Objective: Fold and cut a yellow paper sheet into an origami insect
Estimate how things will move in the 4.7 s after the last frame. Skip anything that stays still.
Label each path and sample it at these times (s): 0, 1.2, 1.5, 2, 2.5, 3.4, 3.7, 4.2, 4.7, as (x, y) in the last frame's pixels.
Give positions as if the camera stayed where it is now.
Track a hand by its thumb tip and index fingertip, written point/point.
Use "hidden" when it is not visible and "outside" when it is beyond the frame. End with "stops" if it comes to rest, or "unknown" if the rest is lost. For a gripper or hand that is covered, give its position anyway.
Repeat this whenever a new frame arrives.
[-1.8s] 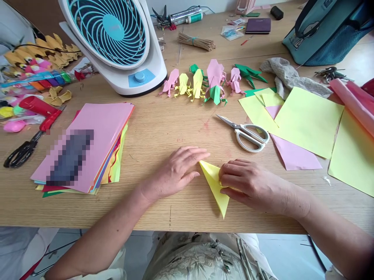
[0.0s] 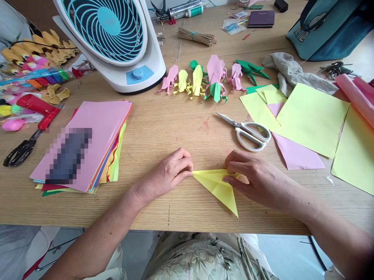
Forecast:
left hand: (191, 171)/(190, 175) (195, 191)/(211, 181) (196, 193)/(210, 180) (196, 195)/(210, 181) (195, 195)/(210, 180) (194, 192)/(211, 178) stops
right hand: (227, 177)/(234, 183) (227, 174)/(233, 180) (228, 172)/(235, 178) (234, 170)/(239, 173) (234, 170)/(239, 174) (233, 172)/(240, 175) (233, 172)/(239, 175) (235, 171)/(236, 171) (229, 187)/(219, 182)

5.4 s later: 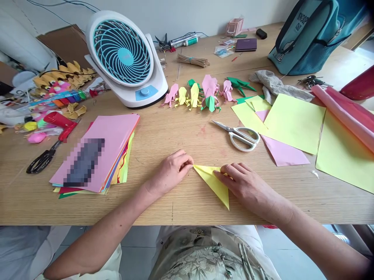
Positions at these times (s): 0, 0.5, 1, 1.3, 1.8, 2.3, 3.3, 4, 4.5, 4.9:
left hand: (190, 165)/(192, 168) (189, 163)/(193, 166) (191, 165)/(192, 167) (192, 163)/(193, 167) (195, 172)/(207, 169) (192, 179)/(204, 168) (187, 178)/(200, 166) (187, 178)/(197, 164) (189, 177)/(199, 167) (187, 176)/(194, 163)
right hand: (226, 182)/(217, 177) (228, 183)/(210, 172) (228, 184)/(205, 170) (227, 185)/(208, 173) stops

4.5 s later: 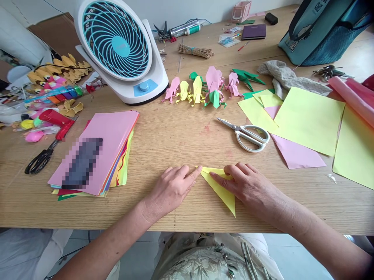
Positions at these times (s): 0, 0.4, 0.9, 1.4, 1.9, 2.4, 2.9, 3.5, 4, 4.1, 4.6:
folded yellow paper: (221, 186) (220, 185) (225, 184) (229, 183) (228, 185) (229, 183) (230, 182) (227, 182) (217, 155) (216, 153) (224, 159)
left hand: (192, 180)/(203, 169) (190, 178)/(197, 165) (209, 191)/(217, 174) (215, 200)/(226, 180) (217, 201)/(229, 181) (213, 198)/(233, 183) (216, 189)/(229, 178) (220, 176)/(223, 171) (210, 158)/(207, 160) (209, 157)/(202, 163) (214, 164)/(199, 170)
right hand: (230, 189)/(211, 174) (232, 188)/(213, 174) (250, 181)/(237, 174) (247, 171)/(238, 161) (246, 170)/(241, 164) (253, 192)/(236, 177) (249, 182)/(253, 183) (237, 181)/(238, 177) (210, 163)/(212, 161) (211, 159)/(211, 157) (216, 158)/(221, 159)

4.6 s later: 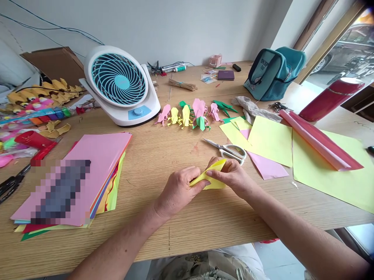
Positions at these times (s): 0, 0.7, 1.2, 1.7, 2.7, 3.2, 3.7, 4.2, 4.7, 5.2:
folded yellow paper: (213, 174) (210, 175) (208, 174) (206, 175) (211, 167) (213, 166) (216, 164) (214, 167) (210, 167) (208, 169)
left hand: (205, 180)/(192, 186) (202, 177)/(195, 184) (205, 175)/(199, 182) (206, 175)/(203, 180) (201, 171)/(199, 176) (201, 172)/(200, 172) (202, 173)/(200, 178) (201, 171)/(199, 174) (202, 172)/(203, 171) (204, 172)/(200, 178)
right hand: (206, 174)/(210, 175) (207, 176)/(212, 174) (207, 176)/(210, 172) (207, 176)/(209, 175) (211, 171)/(210, 167) (210, 172)/(209, 170) (210, 171)/(212, 169) (214, 172)/(215, 172) (213, 168)/(210, 173) (213, 171)/(209, 174)

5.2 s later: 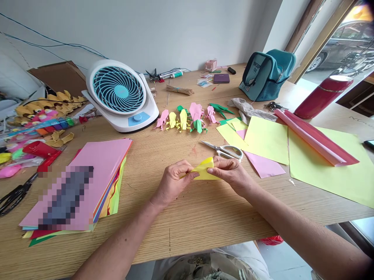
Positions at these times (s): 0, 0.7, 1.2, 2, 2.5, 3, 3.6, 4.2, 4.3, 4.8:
folded yellow paper: (204, 170) (203, 170) (201, 172) (206, 175) (206, 176) (207, 176) (203, 176) (206, 181) (207, 181) (197, 174)
left hand: (201, 173)/(198, 179) (201, 174)/(199, 177) (202, 175)/(200, 178) (204, 175)/(200, 180) (205, 176)/(200, 181) (203, 176)/(198, 183) (203, 174)/(198, 182) (204, 176)/(200, 182) (204, 177)/(202, 182) (189, 162)/(194, 173)
right hand: (208, 171)/(206, 175) (206, 173)/(204, 174) (206, 176)/(200, 170) (211, 172)/(205, 161) (208, 176)/(203, 166) (217, 161)/(214, 161) (203, 177)/(207, 176) (206, 170)/(206, 170) (207, 168)/(208, 173) (206, 169)/(204, 173)

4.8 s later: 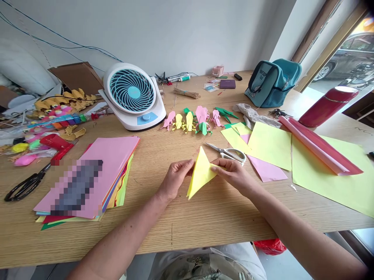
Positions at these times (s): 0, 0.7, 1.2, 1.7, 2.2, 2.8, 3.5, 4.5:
white-handled scissors: (227, 152) (227, 152) (227, 152) (227, 152) (227, 152) (227, 152) (223, 155) (213, 171)
left hand: (195, 160)/(198, 172) (201, 168)/(199, 170) (196, 162)/(192, 168) (204, 172)/(199, 174) (197, 166)/(192, 164) (202, 170)/(199, 170) (194, 162)/(194, 164) (195, 166)/(192, 167)
right hand: (210, 168)/(208, 173) (227, 152)/(209, 163) (206, 175)/(211, 182) (205, 176)/(211, 182) (204, 177)/(210, 183) (207, 171)/(210, 179) (227, 159)/(228, 157) (209, 183)/(218, 185)

